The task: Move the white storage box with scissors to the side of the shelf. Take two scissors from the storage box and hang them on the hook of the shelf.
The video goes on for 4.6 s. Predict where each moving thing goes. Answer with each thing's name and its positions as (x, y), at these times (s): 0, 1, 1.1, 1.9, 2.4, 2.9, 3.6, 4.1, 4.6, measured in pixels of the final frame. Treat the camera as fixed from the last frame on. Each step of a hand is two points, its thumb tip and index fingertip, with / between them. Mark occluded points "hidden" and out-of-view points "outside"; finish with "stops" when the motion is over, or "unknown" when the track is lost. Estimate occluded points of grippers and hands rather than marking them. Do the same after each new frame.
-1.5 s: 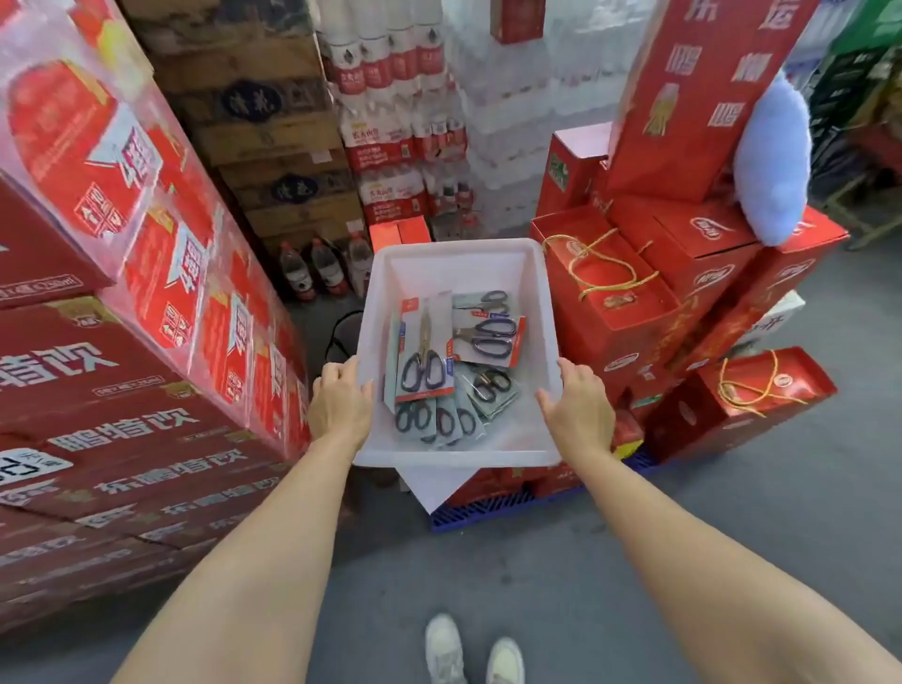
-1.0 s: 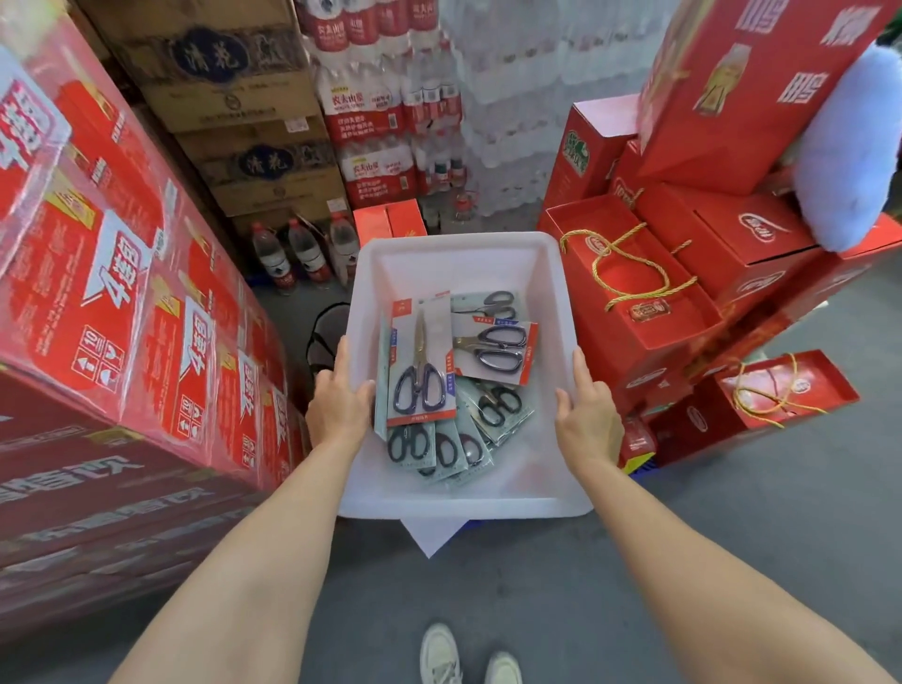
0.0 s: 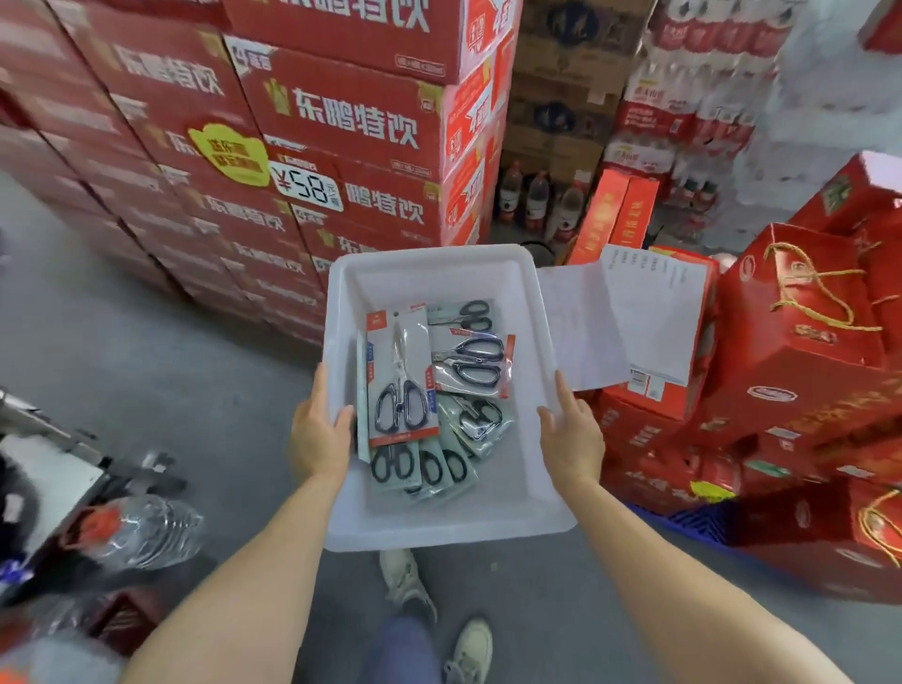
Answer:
white plastic storage box: (444, 396) (81, 273) (64, 253) outside outside outside outside outside outside
left hand: (347, 405)/(319, 362) (12, 344)/outside outside outside outside outside outside outside outside
right hand: (545, 405)/(563, 367) (212, 248)/(207, 214) (193, 231)/(187, 198) outside outside outside outside outside outside

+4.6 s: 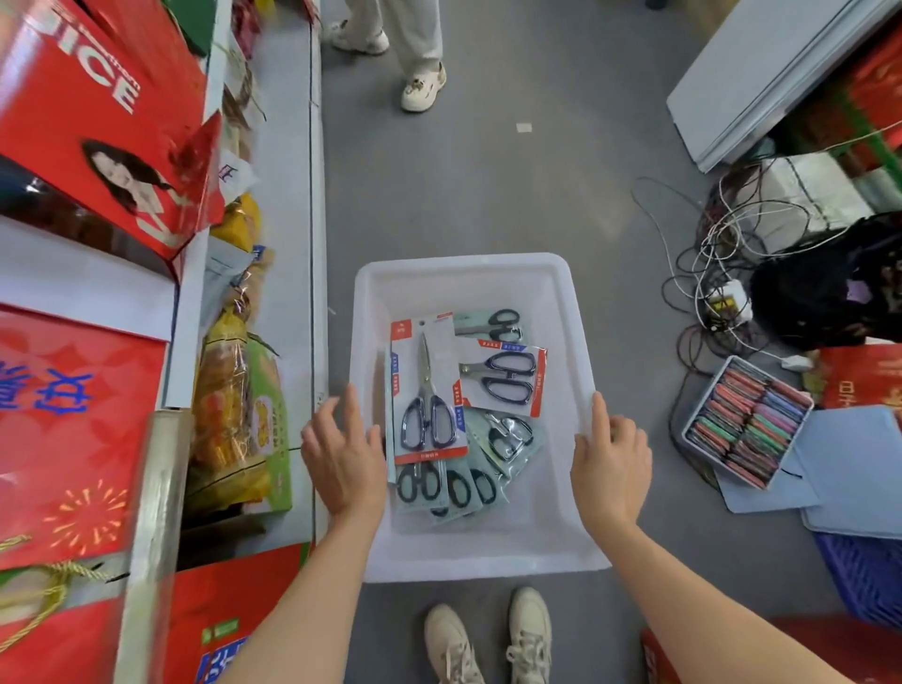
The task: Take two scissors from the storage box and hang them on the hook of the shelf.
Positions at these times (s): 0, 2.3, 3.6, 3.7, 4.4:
scissors in red-and-white pack: (427, 388) (577, 355) hidden hidden hidden
scissors in red-and-white pack: (498, 375) (473, 367) hidden hidden hidden
left hand: (378, 433)/(351, 391) (474, 406)/(467, 407) unknown
right hand: (583, 443)/(600, 401) (623, 378)/(614, 367) unknown

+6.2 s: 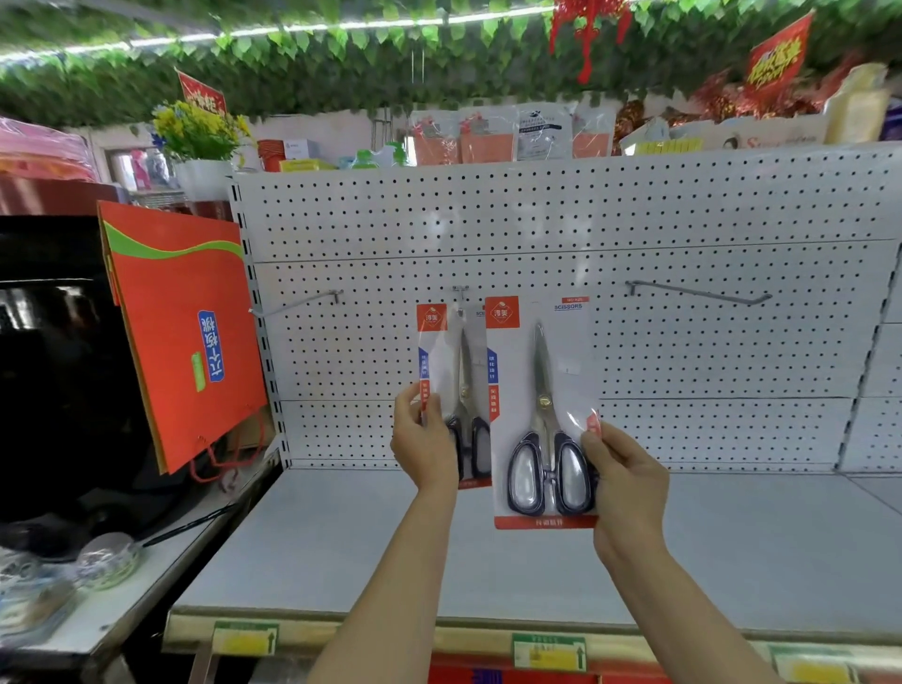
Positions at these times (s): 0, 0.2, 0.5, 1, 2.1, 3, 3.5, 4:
scissors in red-and-white pack: (543, 410) (522, 410) (476, 407) (464, 398) (467, 375) stops
scissors in red-and-white pack: (454, 395) (444, 383) (422, 388) hidden hidden hidden hidden hidden
left hand: (431, 395)/(426, 385) (432, 391)/(430, 391) (399, 352)/(395, 338) (463, 337)/(445, 297) (467, 348)/(436, 300) outside outside outside
right hand: (581, 435)/(583, 421) (563, 432)/(565, 416) (518, 427)/(514, 416) (498, 423)/(494, 409) (540, 420)/(551, 403) outside outside outside

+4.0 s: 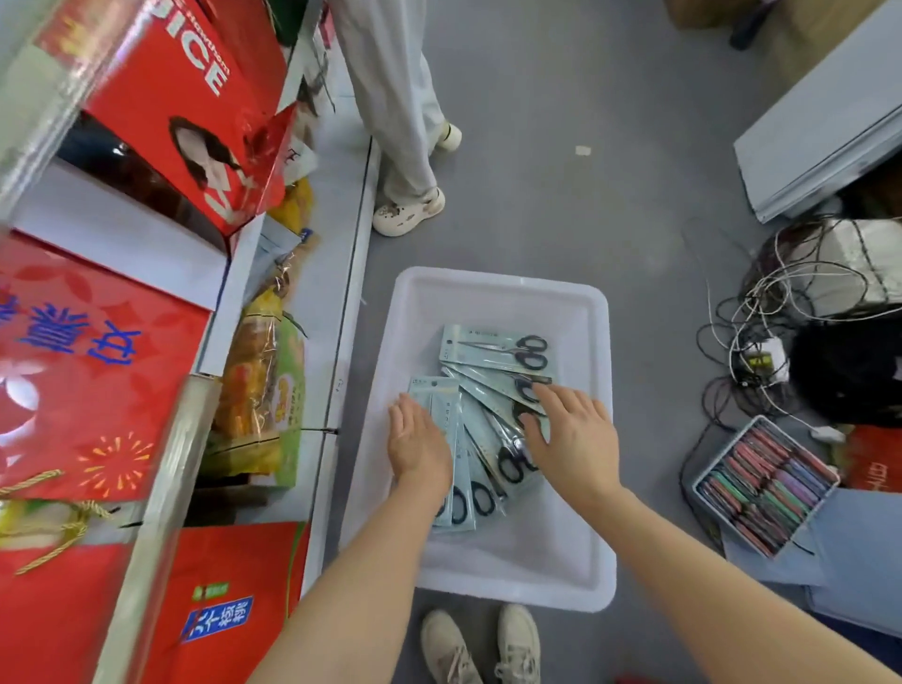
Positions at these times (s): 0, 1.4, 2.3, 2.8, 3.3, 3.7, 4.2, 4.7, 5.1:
scissors in pale green pack: (441, 444) (439, 429) outside hidden hidden hidden hidden hidden hidden
scissors in pale green pack: (496, 350) (500, 369) (231, 296) hidden hidden hidden hidden hidden hidden
left hand: (432, 433)/(410, 395) (450, 419)/(405, 391) (29, 357)/outside unknown
right hand: (531, 415)/(538, 393) (481, 386)/(509, 352) (209, 280)/(258, 136) unknown

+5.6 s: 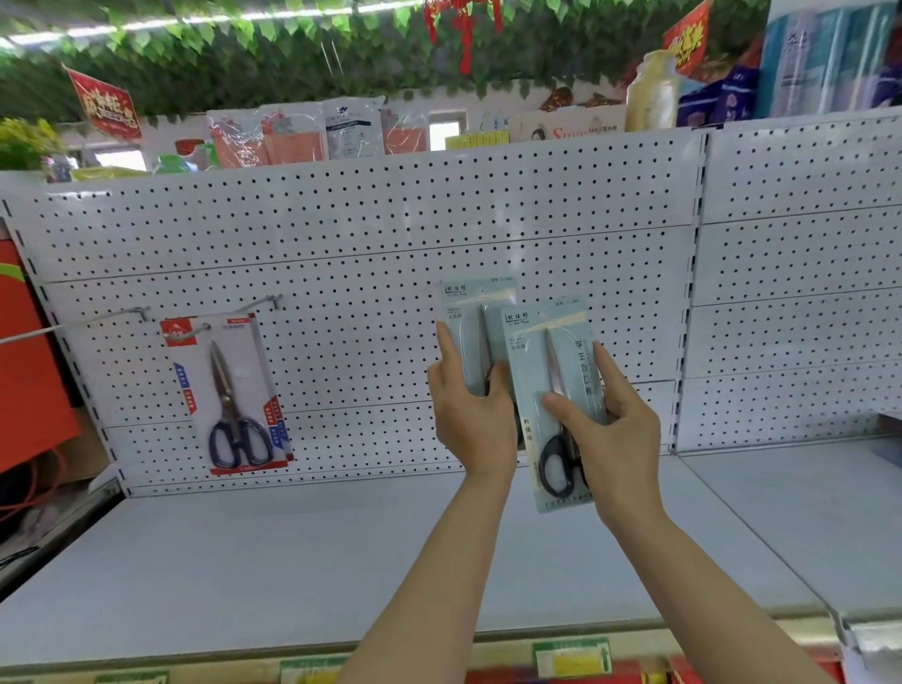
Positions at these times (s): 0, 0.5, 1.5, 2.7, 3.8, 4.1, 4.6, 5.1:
scissors in pale green pack: (555, 403) (549, 398) (481, 379) (464, 357) stops
left hand: (498, 358)/(438, 322) (492, 368)/(434, 336) (475, 326)/(448, 285) (602, 437)/(578, 365) outside outside outside outside
right hand: (547, 397)/(592, 343) (540, 392)/(586, 335) (469, 367)/(516, 330) (664, 449)/(700, 391) outside outside outside outside

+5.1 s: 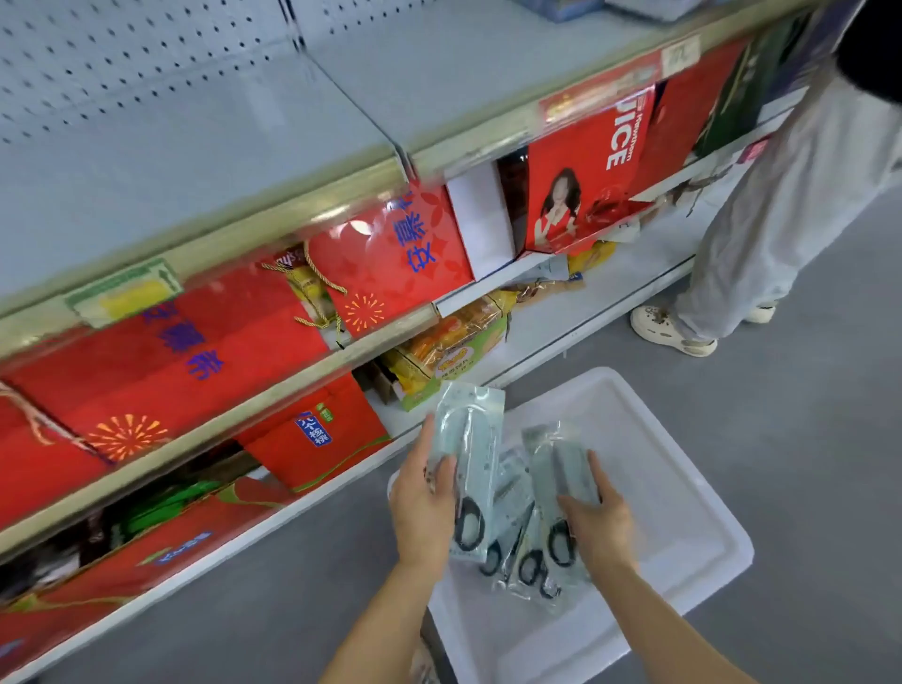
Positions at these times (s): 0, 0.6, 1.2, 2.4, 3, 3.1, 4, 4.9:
scissors in pale green pack: (467, 470) outside hidden outside hidden hidden hidden hidden
scissors in pale green pack: (562, 501) (237, 177) hidden outside outside outside hidden hidden
left hand: (448, 453)/(431, 412) outside unknown
right hand: (566, 495)/(590, 449) (249, 177)/(292, 52) unknown

